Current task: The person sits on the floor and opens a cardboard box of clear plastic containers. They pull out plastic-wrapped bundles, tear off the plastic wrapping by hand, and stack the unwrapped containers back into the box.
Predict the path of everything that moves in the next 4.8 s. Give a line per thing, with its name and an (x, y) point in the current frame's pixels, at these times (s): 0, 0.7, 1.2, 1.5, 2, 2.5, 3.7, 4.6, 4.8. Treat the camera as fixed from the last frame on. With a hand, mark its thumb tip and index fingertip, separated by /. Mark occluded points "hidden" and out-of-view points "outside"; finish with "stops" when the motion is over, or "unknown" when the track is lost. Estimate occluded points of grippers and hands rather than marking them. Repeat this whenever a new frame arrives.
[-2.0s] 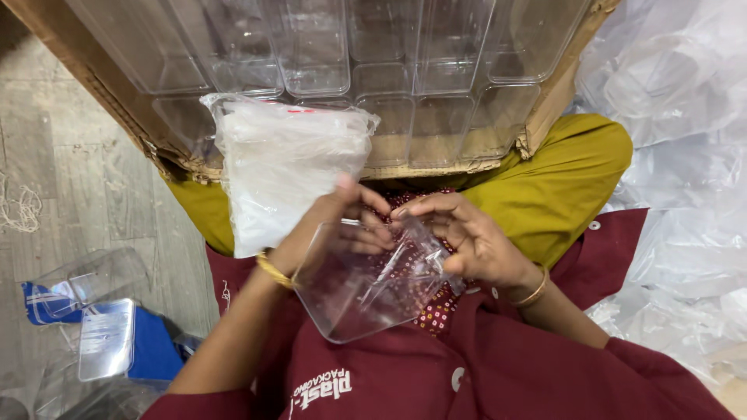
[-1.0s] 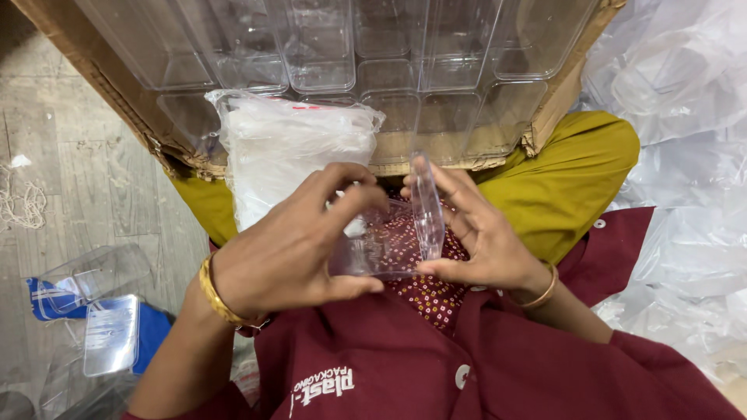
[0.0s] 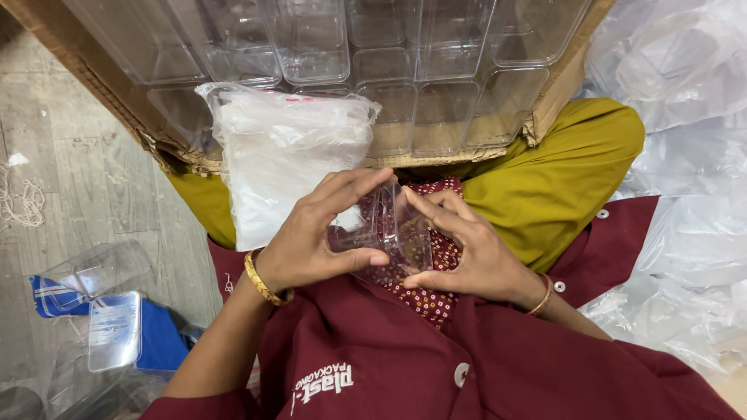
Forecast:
clear rectangular plastic container: (376, 231) (376, 232) (389, 214) (390, 212) (392, 222) (393, 226) (391, 223) (402, 199) (402, 191)
clear plastic lid: (397, 228) (389, 220) (404, 203) (403, 206) (404, 218) (405, 222) (398, 215) (408, 161) (408, 151)
left hand: (384, 265)/(386, 169) (387, 245)/(389, 160) (413, 233)/(377, 134) (414, 277)/(420, 174) (419, 274)/(414, 212) (419, 280)/(414, 218) (429, 280)/(410, 191) (373, 163)/(386, 130) (369, 147)/(387, 125)
right hand: (411, 289)/(407, 191) (403, 273)/(403, 183) (411, 195)/(399, 154) (410, 195)/(400, 158) (410, 216)/(400, 161) (410, 223)/(404, 167) (407, 204)/(398, 166) (399, 235)/(437, 162) (401, 230)/(437, 145)

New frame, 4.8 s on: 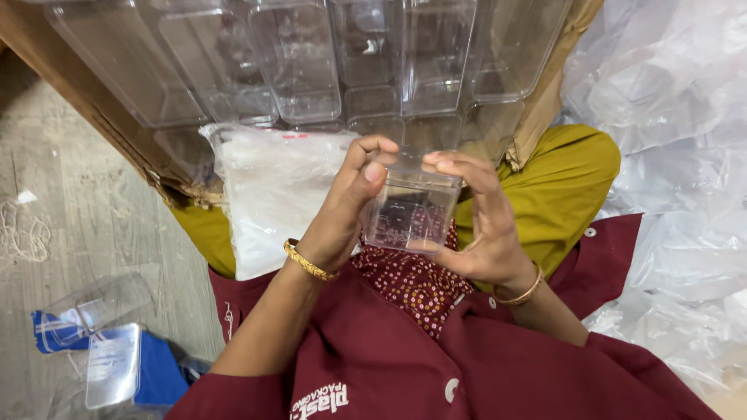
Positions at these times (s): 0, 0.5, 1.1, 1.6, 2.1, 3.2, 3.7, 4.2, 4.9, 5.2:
clear rectangular plastic container: (410, 210) (446, 105) (364, 84) (366, 64) (366, 76) (369, 52) stops
clear plastic lid: (414, 170) (438, 135) (367, 59) (367, 54) (368, 57) (369, 46) stops
clear rectangular plastic container: hidden hidden hidden hidden hidden hidden hidden outside (340, 69) (191, 81)
clear plastic lid: hidden hidden hidden hidden hidden outside outside (536, 2) (491, 46) (490, 40)
left hand: (377, 167)/(392, 146) (303, 124)/(290, 93) (281, 148)/(266, 122) (374, 99)/(356, 27) (358, 84)/(357, 40) outside unknown
right hand: (410, 249)/(444, 163) (437, 168)/(497, 69) (373, 121)/(409, 40) (422, 55)/outside (422, 58)/(423, 27) (389, 75)/(407, 4) (443, 61)/(489, 12) (498, 50)/(553, 18) (473, 86)/outside (459, 98)/outside

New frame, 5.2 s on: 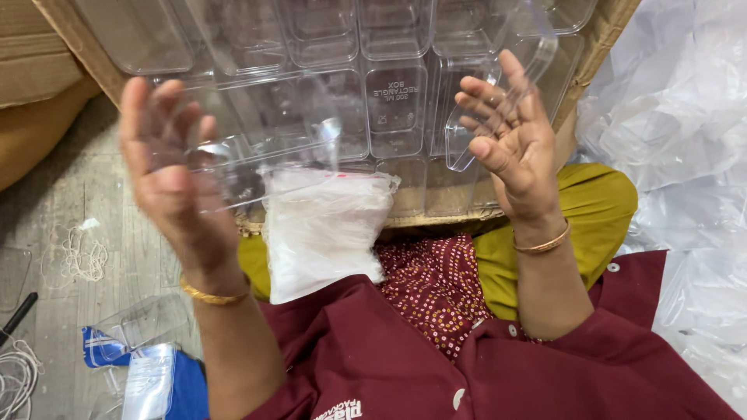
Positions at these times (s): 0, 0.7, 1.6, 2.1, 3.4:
clear rectangular plastic container: (259, 140) (323, 187) (398, 201) (402, 208) (402, 211)
clear plastic lid: (502, 99) (492, 114) (385, 199) (392, 205) (407, 180)
left hand: (186, 173)/(143, 94) (299, 209)/(262, 126) (395, 250)/(368, 144) (403, 256)/(388, 157) (361, 169)/(360, 146)
right hand: (475, 149)/(506, 59) (459, 171)/(480, 85) (418, 255)/(411, 158) (423, 260)/(411, 170) (407, 252)/(442, 186)

